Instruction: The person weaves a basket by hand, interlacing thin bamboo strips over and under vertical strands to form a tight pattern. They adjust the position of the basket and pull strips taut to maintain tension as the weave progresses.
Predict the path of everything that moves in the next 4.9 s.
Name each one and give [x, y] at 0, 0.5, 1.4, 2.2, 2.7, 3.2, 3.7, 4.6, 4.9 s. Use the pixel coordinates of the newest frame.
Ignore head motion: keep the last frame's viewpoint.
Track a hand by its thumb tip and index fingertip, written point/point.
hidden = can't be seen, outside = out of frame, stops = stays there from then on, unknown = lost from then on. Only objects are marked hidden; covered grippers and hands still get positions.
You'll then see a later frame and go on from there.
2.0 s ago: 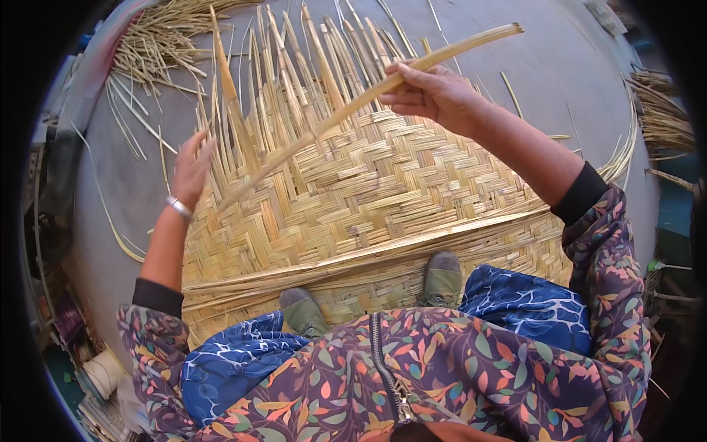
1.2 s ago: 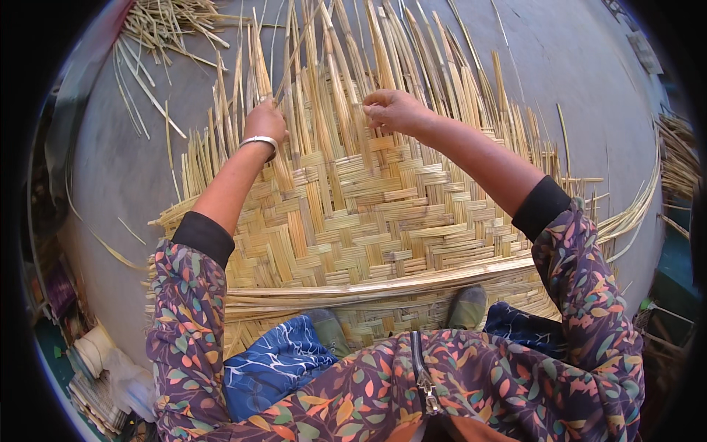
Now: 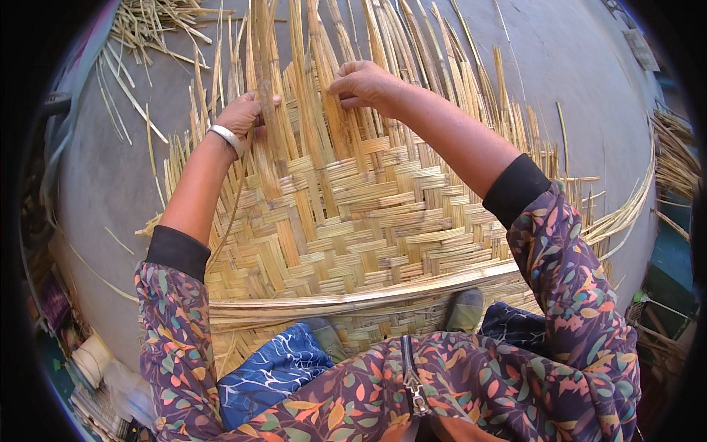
long flat bamboo strip: [252, 127] [252, 125] [250, 131] [242, 139] [266, 97] [323, 85] [358, 111] [359, 124] [358, 125]
left hand: [277, 95]/[274, 99] [275, 101]/[273, 94] [247, 105]/[264, 107] [258, 93]/[268, 98] [286, 108]/[291, 106] [262, 115]/[264, 121] [255, 136]/[248, 152] [267, 140]/[254, 150] [269, 149]/[254, 153]
right hand: [324, 86]/[330, 84] [309, 105]/[314, 98] [305, 67]/[299, 63] [294, 47]/[283, 69] [291, 2]/[297, 3] [395, 54]/[391, 65] [398, 100]/[393, 101] [415, 109]/[409, 116] [413, 110]/[410, 116]

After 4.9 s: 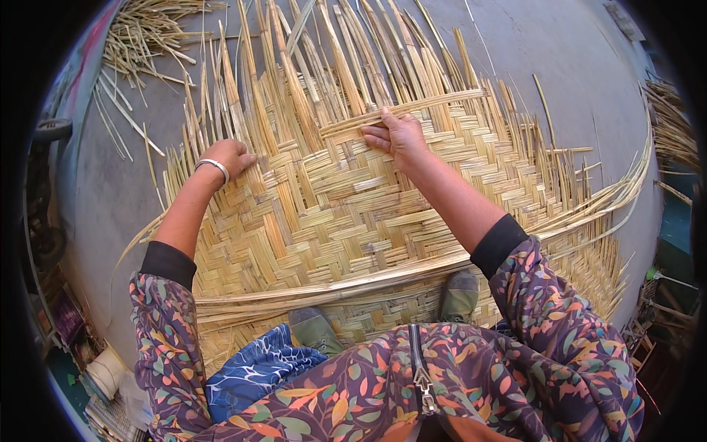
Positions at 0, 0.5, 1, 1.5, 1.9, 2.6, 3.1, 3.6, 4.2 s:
long flat bamboo strip: [331, 129] [348, 121] [351, 102] [322, 93] [325, 92] [340, 106] [376, 108] [379, 114] [403, 104]
left hand: [253, 160]/[240, 165] [328, 135]/[330, 117] [345, 117]/[331, 127] [329, 106]/[321, 120] [330, 108]/[323, 121] [335, 121]/[334, 116] [332, 119]/[334, 112] [331, 132]/[335, 128] [383, 112]/[376, 105]
right hand: [382, 108]/[381, 115] [402, 102]/[385, 109] [381, 57]/[365, 79] [332, 92]/[343, 87] [337, 94]/[341, 91] [337, 81]/[335, 83] [398, 98]/[394, 93] [399, 107]/[393, 105] [442, 91]/[432, 99]

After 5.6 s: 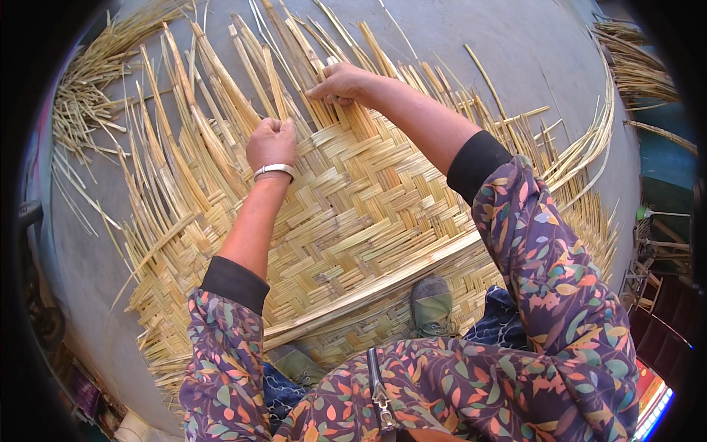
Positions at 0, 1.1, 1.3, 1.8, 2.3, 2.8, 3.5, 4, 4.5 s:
long flat bamboo strip: [281, 108] [281, 109] [286, 109] [301, 126] [322, 130] [364, 103] [370, 96] [346, 86] [352, 96]
left hand: [290, 118]/[284, 135] [288, 119]/[282, 135] [294, 123]/[288, 132] [290, 128]/[289, 130] [298, 152]/[298, 141] [343, 116]/[347, 101] [367, 105]/[354, 107] [352, 94]/[342, 104] [349, 101]/[346, 104]
right hand: [306, 93]/[319, 93] [300, 98]/[307, 88] [301, 95]/[304, 91] [338, 91]/[338, 88] [353, 107]/[351, 104] [378, 72]/[388, 61] [348, 72]/[350, 68] [353, 67]/[353, 63] [357, 79]/[352, 72]

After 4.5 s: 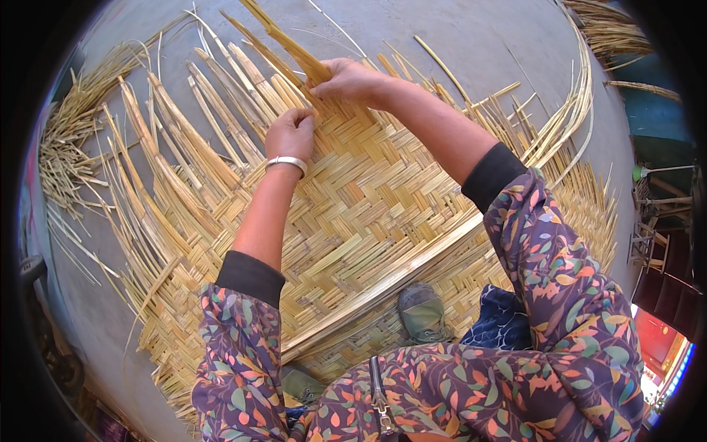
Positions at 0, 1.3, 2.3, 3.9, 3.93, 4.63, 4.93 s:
long flat bamboo strip: [314, 110] [171, 272] [164, 277] [126, 315] [129, 313] [160, 292] [170, 286]
thin tapered bamboo strip: hidden hidden hidden [82, 395] [81, 390] outside [174, 341]
left hand: [309, 117]/[308, 120] [183, 304]/[186, 300] [141, 312]/[142, 308] [128, 388]/[132, 381] [130, 388]/[134, 380] [107, 380]/[101, 368] [151, 359]/[149, 340]
right hand: [309, 94]/[305, 88] [248, 220]/[229, 210] [260, 236]/[229, 217] [72, 355]/[82, 362] [74, 349]/[83, 356] [141, 414]/[154, 410] [256, 292]/[273, 289]

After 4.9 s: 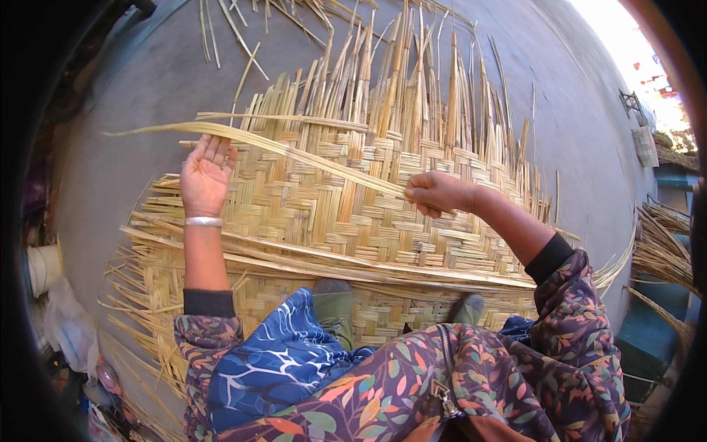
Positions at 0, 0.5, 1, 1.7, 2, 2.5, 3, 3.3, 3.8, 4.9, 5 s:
long flat bamboo strip: [293, 118] [293, 118] [276, 111] [260, 112] [258, 116] [258, 119] [285, 87] [343, 73] [368, 76] [241, 138] [243, 135]
thin tapered bamboo strip: [282, 149] [316, 187] [298, 168] stops
left hand: [192, 144]/[211, 130] [281, 190]/[288, 203] [288, 121]/[294, 114] [306, 126]/[299, 126] [303, 130]/[297, 131] [302, 138]/[293, 138] [311, 120]/[312, 121] [326, 113]/[319, 113] [337, 109]/[340, 107] [270, 138]/[270, 131] [266, 135]/[266, 129]
right hand: [407, 193]/[415, 204] [381, 148]/[377, 144] [347, 128]/[347, 124] [341, 132]/[347, 132] [338, 133]/[351, 133] [339, 134]/[349, 133] [341, 127]/[350, 129] [351, 125]/[357, 127] [354, 123]/[360, 126] [351, 137]/[349, 134] [352, 140]/[348, 136]

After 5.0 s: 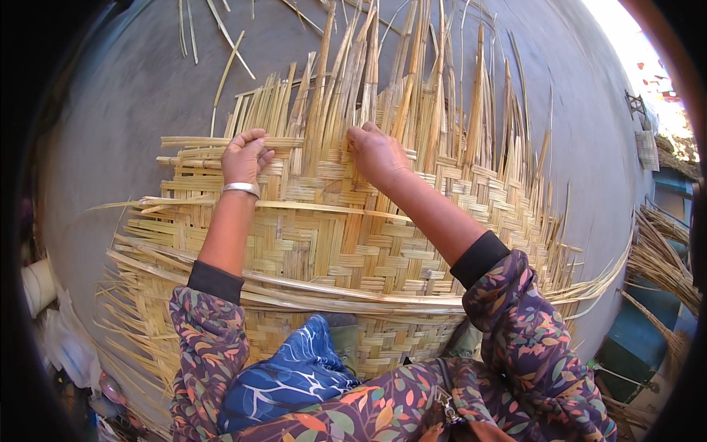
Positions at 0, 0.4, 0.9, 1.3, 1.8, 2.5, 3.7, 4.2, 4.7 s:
long flat bamboo strip: [232, 141] [233, 141] [261, 78] [282, 75] [301, 72] [226, 116] [229, 143] [229, 143] hidden
thin tapered bamboo strip: [289, 206] [289, 206] [289, 206] [289, 206] [289, 206] [289, 206] [289, 206] [351, 209] [428, 221]
left hand: [260, 139]/[260, 133] [242, 143]/[242, 138] [262, 116]/[269, 109] [279, 118]/[280, 110] [295, 118]/[295, 116] [257, 121]/[259, 114] [302, 165]/[295, 141] [305, 210]/[304, 189] [302, 209]/[320, 202]
right hand: [361, 147]/[357, 142] [295, 145]/[295, 139] [295, 130]/[298, 131] [295, 128]/[303, 126] [296, 128]/[305, 127] [304, 137]/[300, 133] [357, 172]/[354, 147] [351, 235]/[348, 215] [406, 213]/[396, 206]

